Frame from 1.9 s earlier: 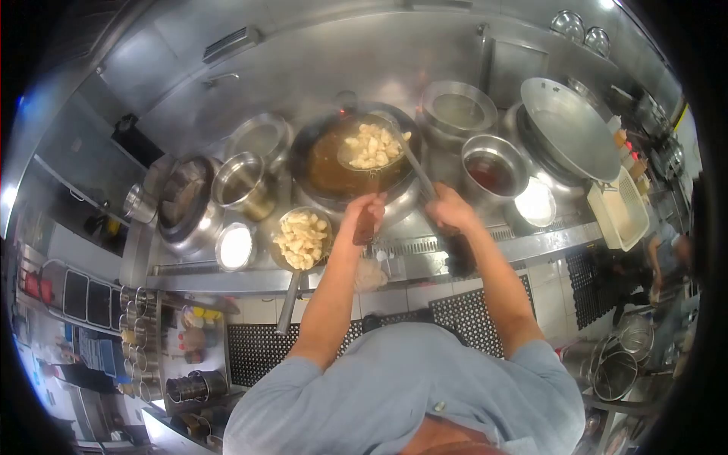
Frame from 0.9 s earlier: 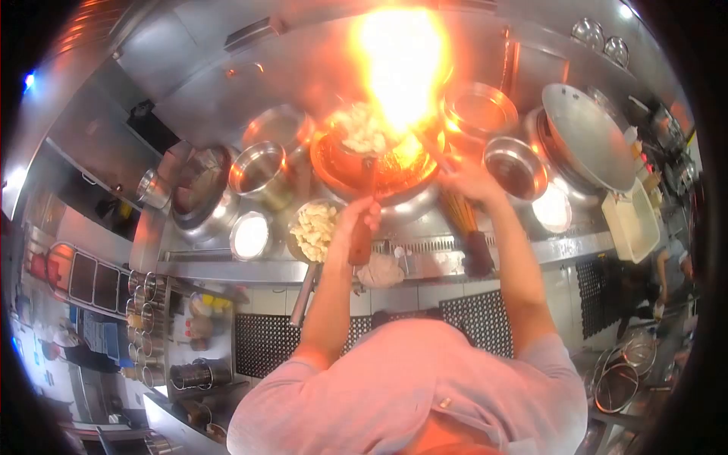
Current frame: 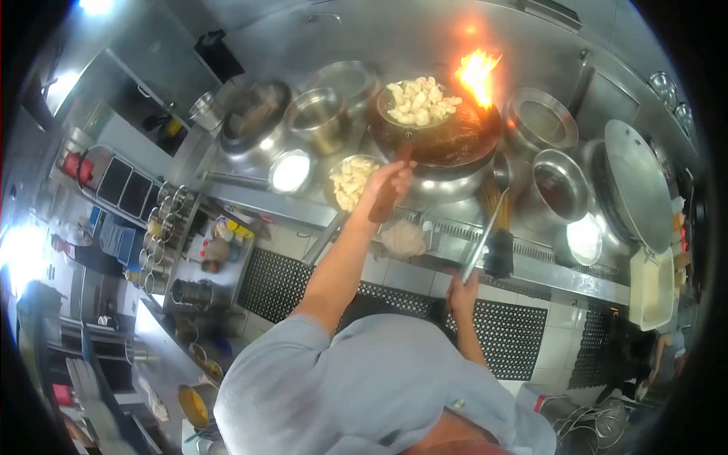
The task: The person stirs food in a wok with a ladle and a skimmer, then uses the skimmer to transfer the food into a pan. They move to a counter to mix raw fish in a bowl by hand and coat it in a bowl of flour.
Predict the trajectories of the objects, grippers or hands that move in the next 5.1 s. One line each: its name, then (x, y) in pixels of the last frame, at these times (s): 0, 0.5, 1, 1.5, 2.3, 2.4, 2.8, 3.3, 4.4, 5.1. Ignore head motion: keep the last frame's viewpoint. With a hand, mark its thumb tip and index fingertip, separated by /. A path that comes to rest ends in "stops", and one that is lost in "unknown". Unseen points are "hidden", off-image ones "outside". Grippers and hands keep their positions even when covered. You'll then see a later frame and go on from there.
wooden-handled skimmer with fried pieces: (417, 104) (319, 102) (313, 102) stops
long steel ladle: (495, 214) (484, 222) (479, 230) stops
round fine-mesh strainer: (576, 450) (576, 450) (576, 450) (576, 450) (576, 450) (576, 450) hidden hidden (474, 114) (420, 117)
left hand: (398, 164)/(409, 166) (287, 145)/(305, 152) (274, 152)/(288, 152) (382, 320)/(375, 321) (442, 326)/(445, 317) (466, 324)/(462, 323) (567, 378)/(574, 358) (615, 300)/(616, 287) (346, 379)/(344, 383) (346, 349)/(350, 352)
right hand: (457, 275)/(460, 269) (454, 258)/(447, 266) (450, 336)/(455, 345) (455, 281)/(457, 272) (542, 451)/(537, 453) outside unknown

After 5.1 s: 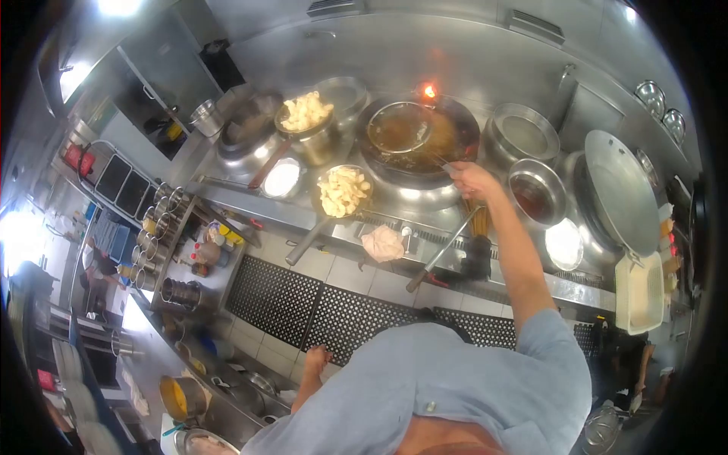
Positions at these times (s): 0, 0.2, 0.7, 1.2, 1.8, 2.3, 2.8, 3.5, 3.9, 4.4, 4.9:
round fine-mesh strainer: (399, 127) (398, 129) (464, 117) (409, 144) (408, 101) (447, 127) (401, 140) (438, 104) (459, 123) (407, 123) (390, 128)
left hand: (325, 349)/(330, 353) (330, 354)/(332, 357) (332, 365)/(332, 370) (333, 356)/(332, 362) (336, 367)/(334, 368) (337, 370)/(333, 369) (338, 377)/(332, 377) (340, 368)/(333, 367) (338, 373)/(334, 370) (337, 378)/(335, 377) (337, 369)/(332, 367)
right hand: (452, 176)/(449, 167) (455, 176)/(452, 170) (517, 156)/(511, 146) (471, 194)/(468, 184) (458, 148)/(457, 140) (486, 175)/(487, 176) (453, 191)/(453, 181) (487, 150)/(486, 155) (484, 151)/(485, 151) (437, 162)/(438, 162) (449, 166)/(453, 170)

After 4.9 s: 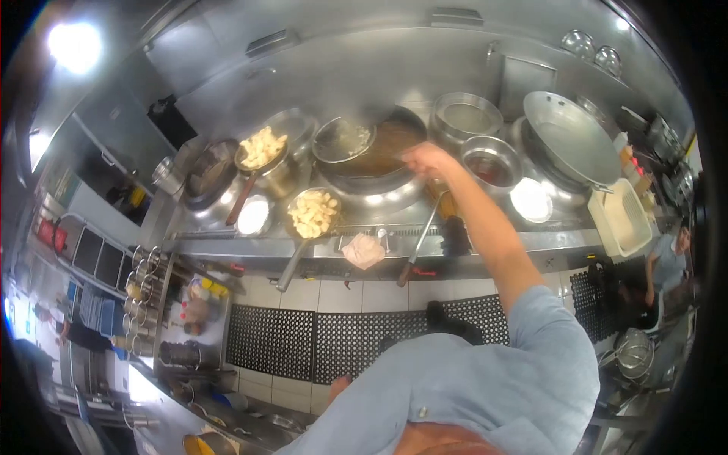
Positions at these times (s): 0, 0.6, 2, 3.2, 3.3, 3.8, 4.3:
round fine-mesh strainer: (344, 139) (413, 59) (514, 111) (603, 157) (580, 122) (498, 112) (351, 75)
left hand: (355, 383)/(349, 384) (384, 375)/(374, 375) (379, 331)/(373, 329) (410, 346)/(410, 352) (401, 362)/(399, 367) (379, 381)/(378, 385) (336, 385)/(342, 387)
right hand: (404, 157)/(408, 159) (474, 87)/(471, 88) (555, 225)/(550, 216) (596, 286)/(595, 275) (594, 243)/(591, 234) (525, 183)/(526, 185) (383, 143)/(381, 141)

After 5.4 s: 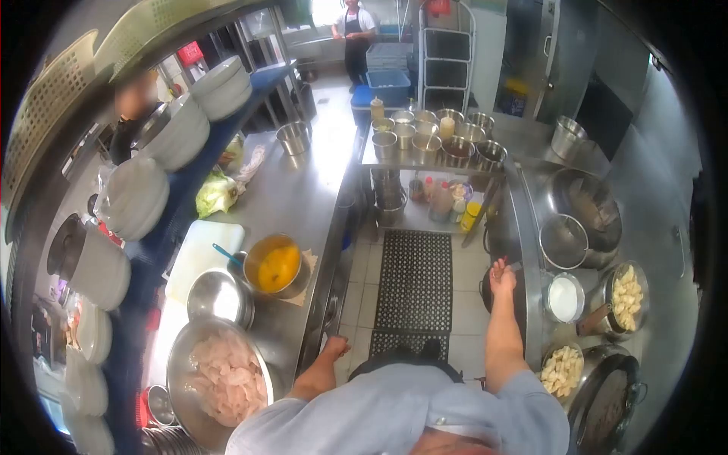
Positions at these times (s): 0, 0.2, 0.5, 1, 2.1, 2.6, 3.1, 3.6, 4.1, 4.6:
left hand: (347, 342)/(348, 346) (342, 363)/(338, 364) (363, 330)/(363, 335) (401, 349)/(398, 353) (411, 401)/(405, 402) (426, 393)/(419, 389) outside outside outside outside
right hand: (511, 262)/(505, 261) (508, 272)/(494, 275) (502, 299)/(486, 299) (452, 351)/(445, 350) outside outside outside outside outside unknown

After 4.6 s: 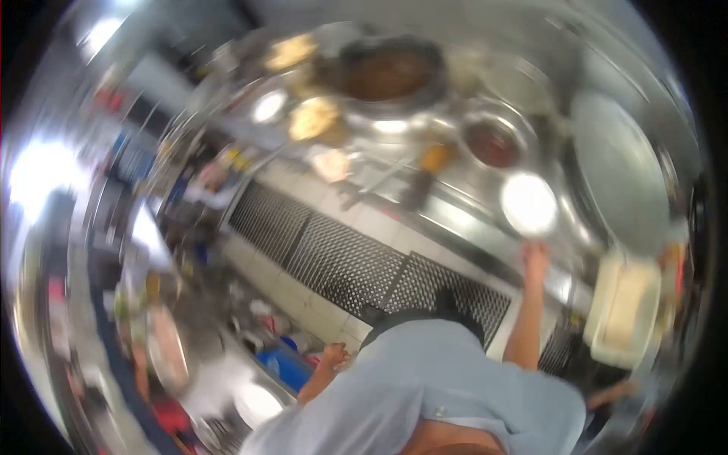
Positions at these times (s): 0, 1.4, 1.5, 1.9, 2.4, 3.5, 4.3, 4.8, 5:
wide white bowl: (259, 406) (259, 406) (259, 406) (259, 406) (259, 406) (260, 303) (430, 267) (460, 230) (460, 222)
handful of raw fish pieces: hidden hidden hidden hidden (175, 351) (172, 285) (523, 202) (515, 201) (517, 202)
left hand: (350, 348)/(347, 346) (187, 371)/(187, 368) (189, 372)/(188, 370) (185, 372)/(185, 368) (193, 383)/(198, 378) (270, 337)/(264, 325) (421, 304)/(413, 284) (448, 261)/(441, 242) (449, 253)/(442, 235)
right hand: (533, 240)/(529, 241) (187, 360)/(170, 352) (193, 361)/(177, 355) (192, 362)/(193, 365) (176, 355)/(171, 358) (179, 295)/(169, 290) (520, 202)/(521, 186) stops

